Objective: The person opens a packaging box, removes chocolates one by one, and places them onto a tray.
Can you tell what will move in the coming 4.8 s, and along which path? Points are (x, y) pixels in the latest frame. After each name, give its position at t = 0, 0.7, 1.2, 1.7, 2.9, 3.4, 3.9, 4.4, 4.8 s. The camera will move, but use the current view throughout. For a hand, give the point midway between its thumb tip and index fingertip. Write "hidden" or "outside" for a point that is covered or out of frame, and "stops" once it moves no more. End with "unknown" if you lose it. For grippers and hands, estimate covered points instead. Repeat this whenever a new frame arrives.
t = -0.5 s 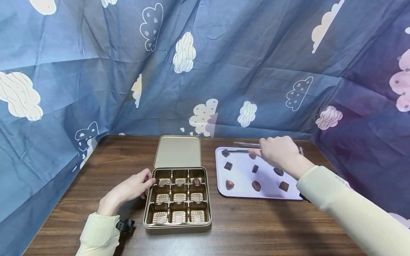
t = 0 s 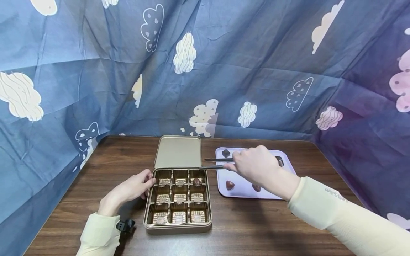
metal tongs: (234, 164) (210, 176) (208, 173) (209, 172) (278, 148) (293, 149) (295, 155) (295, 158) (296, 161)
round brown chocolate: (197, 182) (197, 182) (197, 180) (197, 179) (254, 154) (271, 154) (274, 157) stops
right hand: (241, 166) (217, 177) (211, 171) (217, 170) (279, 148) (295, 149) (299, 154) (298, 158) (299, 159)

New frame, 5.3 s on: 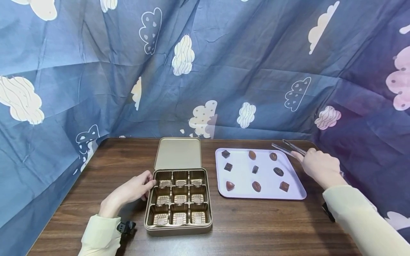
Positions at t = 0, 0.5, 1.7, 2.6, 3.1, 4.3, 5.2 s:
metal tongs: (305, 156) (321, 173) (322, 182) stops
left hand: (160, 184) (160, 184) (160, 184) (161, 181) (162, 164) (163, 150) (168, 155)
right hand: (310, 157) (328, 168) (325, 175) (293, 146) (245, 135) (202, 147) (208, 145)

